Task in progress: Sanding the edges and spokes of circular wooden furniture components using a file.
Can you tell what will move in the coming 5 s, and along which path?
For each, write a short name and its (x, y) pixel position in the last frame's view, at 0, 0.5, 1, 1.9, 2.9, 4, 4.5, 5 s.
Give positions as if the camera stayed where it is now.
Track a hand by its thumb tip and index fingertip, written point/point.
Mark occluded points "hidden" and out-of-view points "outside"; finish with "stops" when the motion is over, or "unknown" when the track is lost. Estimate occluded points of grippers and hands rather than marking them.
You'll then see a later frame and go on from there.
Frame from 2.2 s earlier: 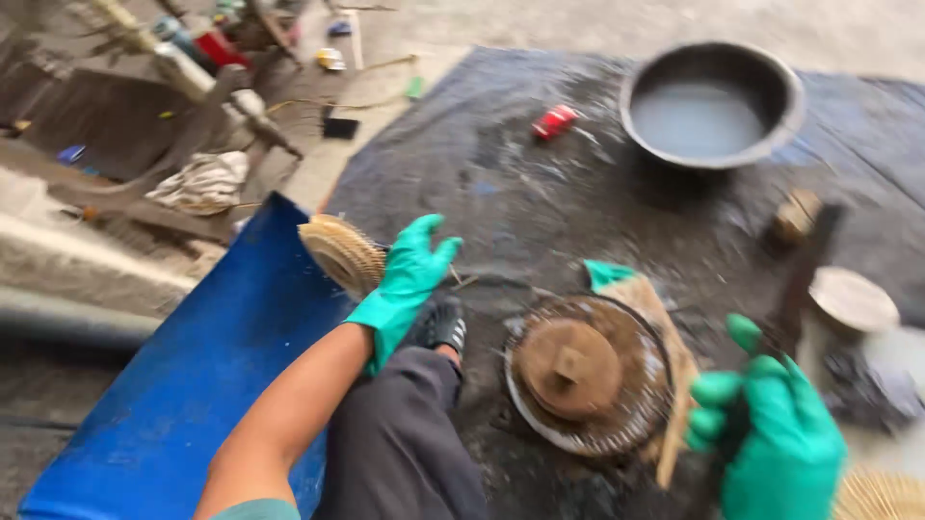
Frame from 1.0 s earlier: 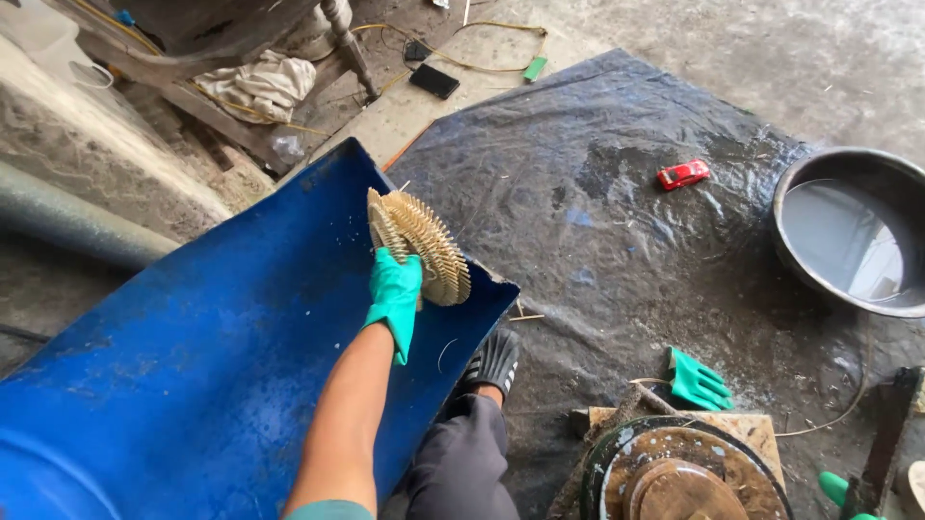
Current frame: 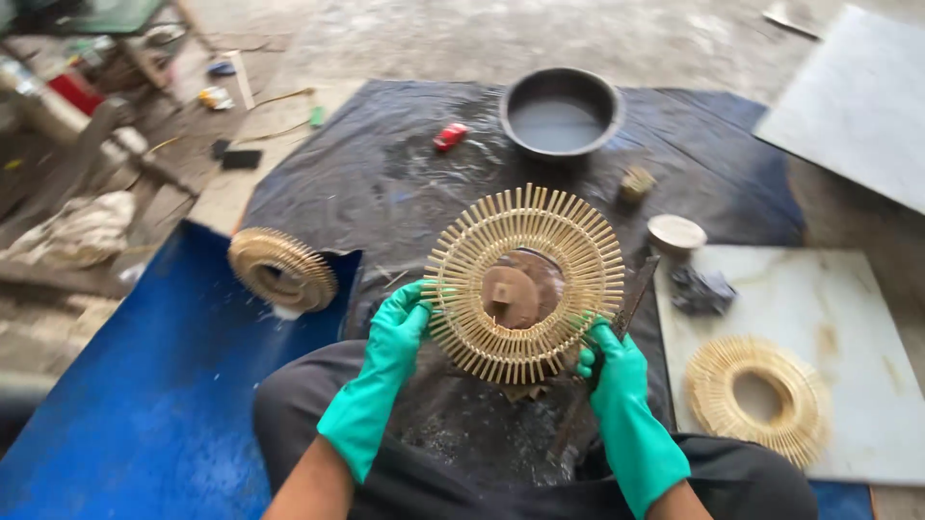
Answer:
spoked wooden ring: (523, 286) (524, 264) (536, 264) (537, 264) (531, 260) (536, 270) (555, 269) (529, 268)
long dark metal file: (606, 355) (657, 393) (616, 431) (606, 440) (615, 420) (609, 415) (603, 422) (593, 421)
left hand: (428, 305)/(433, 287) (484, 294)/(482, 276) (489, 294)/(489, 277) (492, 289)/(493, 273) (479, 297)/(479, 280) (483, 294)/(481, 278) (495, 292)/(492, 272) (478, 293)/(476, 278)
right hand: (603, 326)/(597, 325) (653, 360)/(656, 326) (589, 378)/(572, 350) (577, 380)/(561, 351) (596, 375)/(571, 351) (598, 368)/(578, 343) (586, 378)/(562, 355) (584, 378)/(559, 352)

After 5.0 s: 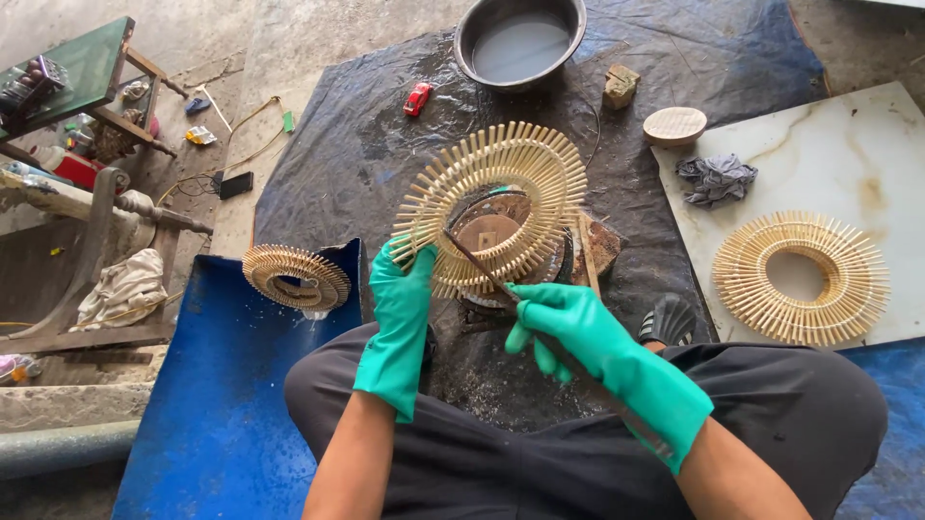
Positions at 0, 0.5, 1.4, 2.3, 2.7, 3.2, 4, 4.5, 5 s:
long dark metal file: (554, 344) (564, 335) (568, 334) (573, 338) (568, 345) (575, 357) (571, 354) (559, 335) (563, 343)
right hand: (532, 303)/(511, 284) (538, 299)/(519, 283) (545, 285)/(525, 277) (545, 301)/(522, 286) (544, 292)/(526, 275) (537, 303)/(520, 285) (532, 302)/(514, 285) (538, 293)/(523, 277) (535, 304)/(515, 287)

